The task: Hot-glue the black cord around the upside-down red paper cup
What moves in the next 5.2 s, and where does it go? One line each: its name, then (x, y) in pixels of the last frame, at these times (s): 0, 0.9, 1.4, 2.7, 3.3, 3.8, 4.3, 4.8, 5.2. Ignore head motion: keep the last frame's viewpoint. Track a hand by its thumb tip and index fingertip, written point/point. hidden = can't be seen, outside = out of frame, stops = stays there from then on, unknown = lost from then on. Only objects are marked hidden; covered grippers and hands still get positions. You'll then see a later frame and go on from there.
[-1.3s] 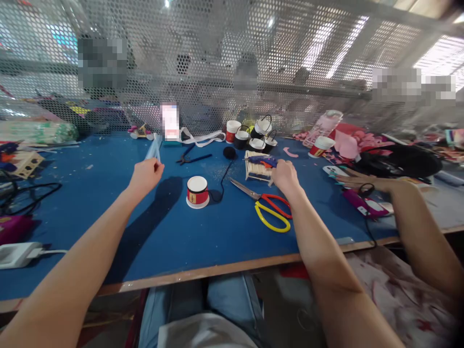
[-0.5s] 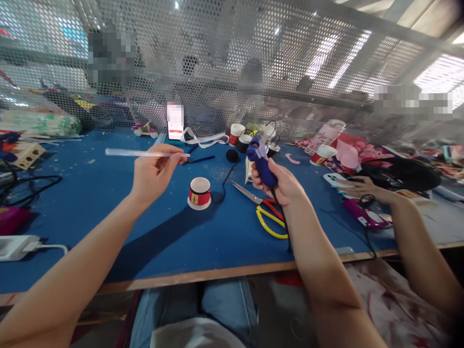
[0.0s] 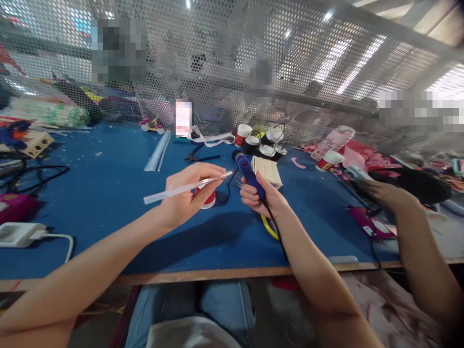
blue hot glue gun: (247, 171) (250, 170) (256, 168) (251, 180) (247, 179) (237, 177) (262, 156) (250, 172) (265, 150)
long translucent glue stick: (188, 188) (204, 177) (233, 212) (217, 227) (221, 229) (231, 230) (320, 188) (319, 195) (333, 135)
left hand: (217, 186)/(222, 178) (227, 188)/(229, 185) (238, 227)/(231, 230) (239, 204)/(234, 221) (239, 204)/(233, 215) (244, 196)/(239, 207) (210, 202)/(202, 167) (211, 198)/(204, 175) (207, 197)/(200, 173)
right hand: (255, 170)/(243, 181) (253, 176)/(244, 180) (263, 178)/(253, 184) (251, 197)/(245, 195) (246, 199)/(238, 191) (241, 192)/(239, 173) (251, 168)/(248, 162) (239, 179)/(239, 183) (255, 160)/(258, 164)

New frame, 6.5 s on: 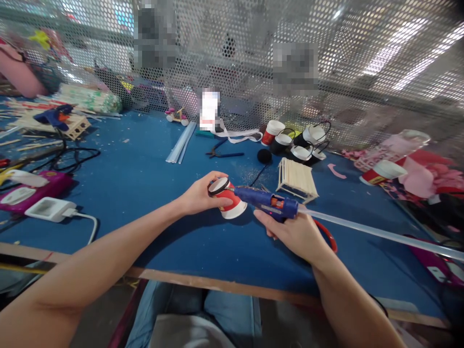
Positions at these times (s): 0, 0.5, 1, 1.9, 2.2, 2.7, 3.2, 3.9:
blue hot glue gun: (268, 202) (270, 201) (268, 204) (271, 199) (271, 200) (271, 201) (263, 211) (271, 200)
long translucent glue stick: (381, 233) (376, 230) (375, 231) (377, 222) (376, 226) (376, 227) (370, 249) (375, 229)
black cord: (256, 179) (254, 179) (254, 181) (255, 179) (255, 179) (254, 179) (248, 184) (251, 180)
left hand: (231, 202)/(229, 179) (232, 204)/(229, 181) (231, 205)/(230, 180) (228, 208)/(230, 178) (227, 209)/(230, 178) (226, 210)/(230, 179) (228, 208)/(229, 179) (225, 211)/(230, 178)
right hand: (254, 211)/(267, 224) (254, 212)/(267, 224) (255, 213)/(270, 228) (257, 208)/(265, 219) (256, 210)/(264, 221) (255, 212)/(266, 225) (251, 219)/(262, 224) (256, 209)/(260, 216)

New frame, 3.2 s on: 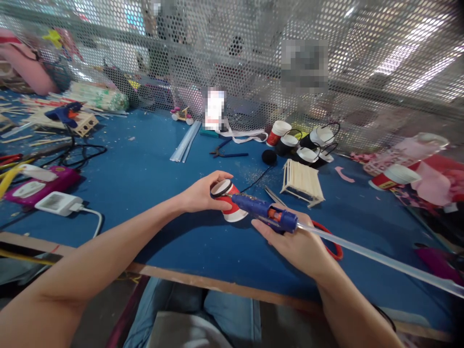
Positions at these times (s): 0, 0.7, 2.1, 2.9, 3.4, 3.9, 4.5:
blue hot glue gun: (267, 213) (275, 202) (274, 202) (275, 205) (274, 207) (269, 213) (262, 217)
long translucent glue stick: (381, 258) (387, 237) (391, 235) (391, 236) (389, 240) (384, 257) (375, 266)
right hand: (255, 220)/(266, 227) (260, 211)/(264, 218) (260, 211)/(264, 219) (260, 214)/(268, 226) (259, 216)/(273, 232) (256, 221)/(268, 229) (252, 224)/(259, 228)

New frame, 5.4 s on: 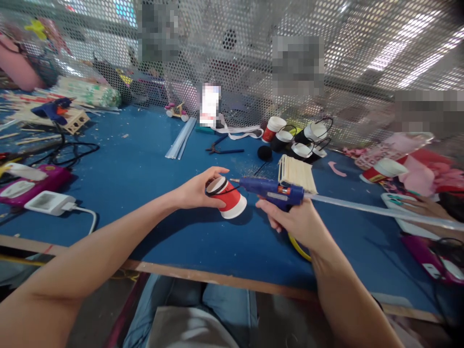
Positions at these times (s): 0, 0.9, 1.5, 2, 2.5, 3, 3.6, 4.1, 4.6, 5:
red paper cup: (229, 198) (227, 195) (234, 201) (232, 208) (235, 209) (235, 210) (236, 210) (237, 200) stops
blue hot glue gun: (273, 191) (296, 168) (300, 173) stops
long translucent glue stick: (383, 211) (340, 186) (327, 179) stops
black cord: (253, 174) (250, 181) (249, 179) (244, 186) (244, 185) (246, 182) (248, 180) (255, 181) stops
left hand: (225, 207)/(230, 174) (227, 204)/(227, 173) (229, 207)/(231, 174) (232, 214)/(233, 182) (233, 217)/(236, 181) (234, 221)/(238, 181) (234, 222)/(239, 177) (243, 216)/(235, 182) (242, 214)/(237, 186) (241, 216)/(238, 186)
right hand: (258, 202)/(264, 209) (301, 171)/(305, 176) (243, 179)/(233, 193) (244, 185)/(246, 187) (243, 184)/(244, 188) (240, 185)/(242, 192) (244, 185)/(245, 191) (251, 182)/(251, 187) (250, 181)/(250, 186) (249, 183)/(246, 187)

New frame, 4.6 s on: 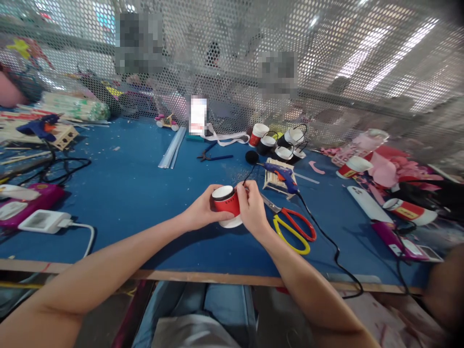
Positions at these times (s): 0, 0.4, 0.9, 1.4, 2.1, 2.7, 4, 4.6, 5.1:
red paper cup: (226, 205) (226, 204) (228, 207) (225, 211) (236, 220) (233, 230) (226, 213) (223, 209) (222, 208)
blue hot glue gun: (283, 174) (283, 174) (283, 174) (283, 174) (283, 174) (283, 174) hidden (272, 176) (272, 191)
long translucent glue stick: (306, 178) (306, 178) (306, 178) (306, 178) (306, 178) (306, 178) hidden (319, 174) (347, 206)
black cord: (243, 183) (241, 183) (241, 183) (236, 188) (236, 193) (236, 195) stops
left hand: (234, 215)/(228, 190) (232, 217)/(229, 190) (231, 219)/(228, 193) (228, 212)/(226, 187) (228, 223)/(234, 185) (227, 230)/(237, 193) (222, 215)/(226, 183) (220, 211)/(225, 180) (218, 210)/(223, 182)
right hand: (239, 185)/(239, 190) (238, 187)/(236, 190) (237, 185)/(238, 193) (234, 194)/(234, 198) (231, 200)/(235, 205) (228, 206)/(233, 210) unknown

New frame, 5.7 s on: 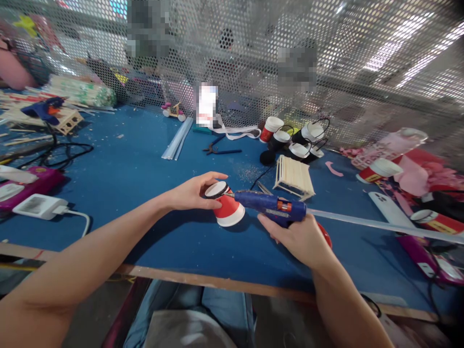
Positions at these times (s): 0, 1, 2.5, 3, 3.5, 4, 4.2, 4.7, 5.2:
long translucent glue stick: (384, 226) (381, 230) (378, 226) (384, 226) (382, 223) (378, 229) (380, 228) (375, 233) (375, 235)
right hand: (260, 216)/(260, 218) (262, 222)/(260, 218) (262, 222)/(256, 222) (269, 219)/(257, 218) (270, 218)/(258, 217) (269, 220)/(262, 219) stops

